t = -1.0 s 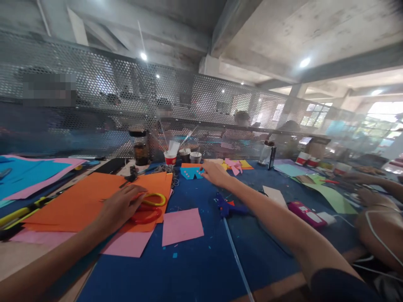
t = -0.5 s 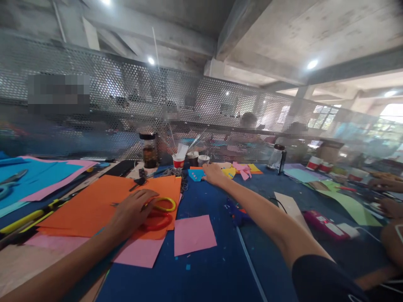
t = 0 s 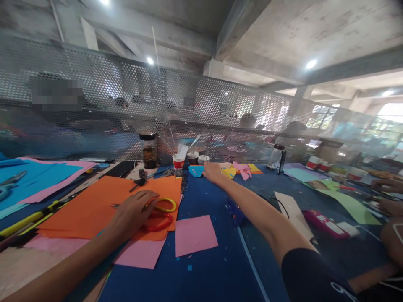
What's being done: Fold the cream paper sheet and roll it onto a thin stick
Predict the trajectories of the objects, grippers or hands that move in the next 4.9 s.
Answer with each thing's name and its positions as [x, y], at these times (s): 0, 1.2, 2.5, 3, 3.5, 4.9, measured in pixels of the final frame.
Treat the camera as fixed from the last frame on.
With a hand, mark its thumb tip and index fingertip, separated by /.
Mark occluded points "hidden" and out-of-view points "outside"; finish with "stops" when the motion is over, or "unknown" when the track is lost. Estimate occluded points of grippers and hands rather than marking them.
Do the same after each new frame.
yellow paper glasses: [229, 172] [229, 172] [229, 172] [229, 172] [229, 172] [222, 162]
right hand: [202, 173]/[204, 168] [211, 172]/[212, 172] [242, 182]/[239, 183] [227, 172]/[228, 167] [229, 171]/[229, 167] [224, 160]/[221, 161]

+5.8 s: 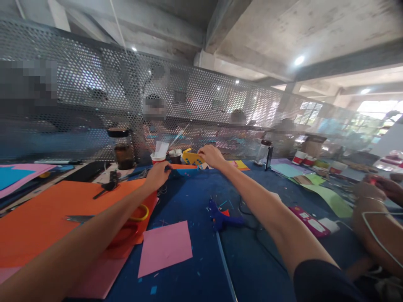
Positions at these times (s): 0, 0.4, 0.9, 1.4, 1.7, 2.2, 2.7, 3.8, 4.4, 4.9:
yellow paper glasses: [193, 158] [199, 152] [206, 162] [206, 163] [205, 164] [206, 164] [205, 166] [206, 165] [203, 164] [207, 164]
right hand: [200, 153]/[198, 155] [205, 150]/[203, 151] [207, 162]/[209, 158] [207, 164]/[208, 159] [208, 164]/[209, 160] [208, 163]/[209, 159] [207, 165]/[208, 160] [207, 166]/[208, 161] [203, 164]/[204, 160] [195, 161]/[194, 162]

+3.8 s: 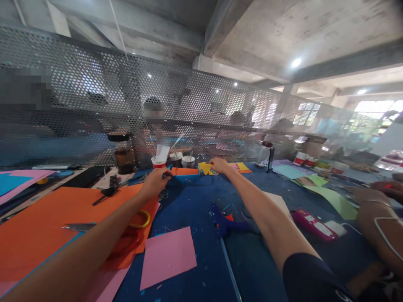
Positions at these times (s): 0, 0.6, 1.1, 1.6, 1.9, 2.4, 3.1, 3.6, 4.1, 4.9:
yellow paper glasses: [208, 169] [205, 167] [210, 167] [217, 167] stops
red and yellow scissors: [126, 232] [126, 232] [126, 232] [126, 232] [126, 232] [126, 232] [126, 232] [126, 232] [119, 231] [164, 209]
blue paper strip: [54, 252] [54, 252] [54, 252] [54, 252] [54, 252] [54, 252] [54, 252] [54, 252] outside [91, 244]
right hand: [208, 169]/[209, 164] [204, 167]/[206, 162] [196, 164]/[195, 166] [198, 168]/[196, 169] [196, 171]/[194, 170] [197, 168]/[195, 170] [196, 169]/[195, 168] [192, 171]/[191, 173] [125, 234]/[133, 222] [179, 213]/[180, 207]

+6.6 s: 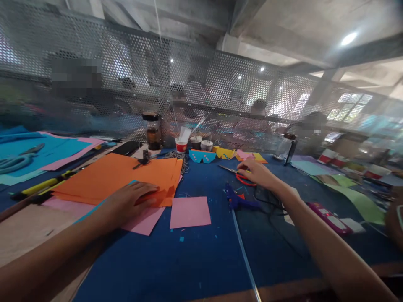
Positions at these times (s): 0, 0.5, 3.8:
left hand: [155, 198]/[158, 189] [149, 189]/[151, 190] [139, 183]/[133, 186]
right hand: [240, 171]/[236, 170] [172, 198]/[166, 197] [159, 177]/[159, 180]

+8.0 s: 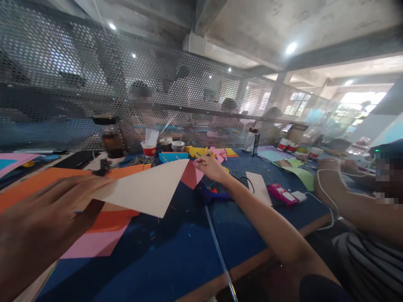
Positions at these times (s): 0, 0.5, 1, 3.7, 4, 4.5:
pink paper square: [192, 174] [221, 152] [225, 160] stops
cream paper sheet: hidden hidden [159, 198] [153, 226] [154, 234] [146, 228]
blue glue gun: [211, 195] [211, 195] [209, 194] [226, 187] stops
right hand: [195, 164]/[192, 166] [222, 149]/[223, 149] [214, 196]/[213, 190] [232, 240]/[221, 224] [204, 277]/[194, 250] [198, 251]/[195, 243]

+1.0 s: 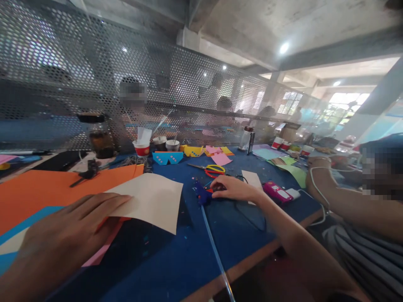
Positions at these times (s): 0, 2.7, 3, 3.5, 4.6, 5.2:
cream paper sheet: [153, 200] [147, 230] [148, 238] [139, 232] [137, 208] [120, 208]
blue glue gun: [205, 194] [222, 186] stops
thin stick: hidden hidden hidden hidden [200, 221] [182, 211]
left hand: [119, 214]/[128, 199] [112, 266]/[130, 251] [112, 270]/[135, 258] [140, 270]/[138, 276] [130, 217]/[127, 223] [116, 216]/[96, 232]
right hand: [211, 196]/[210, 189] [229, 240]/[218, 225] [201, 280]/[190, 252] [194, 253]/[191, 245] [193, 222]/[194, 226] [166, 211]/[172, 209]

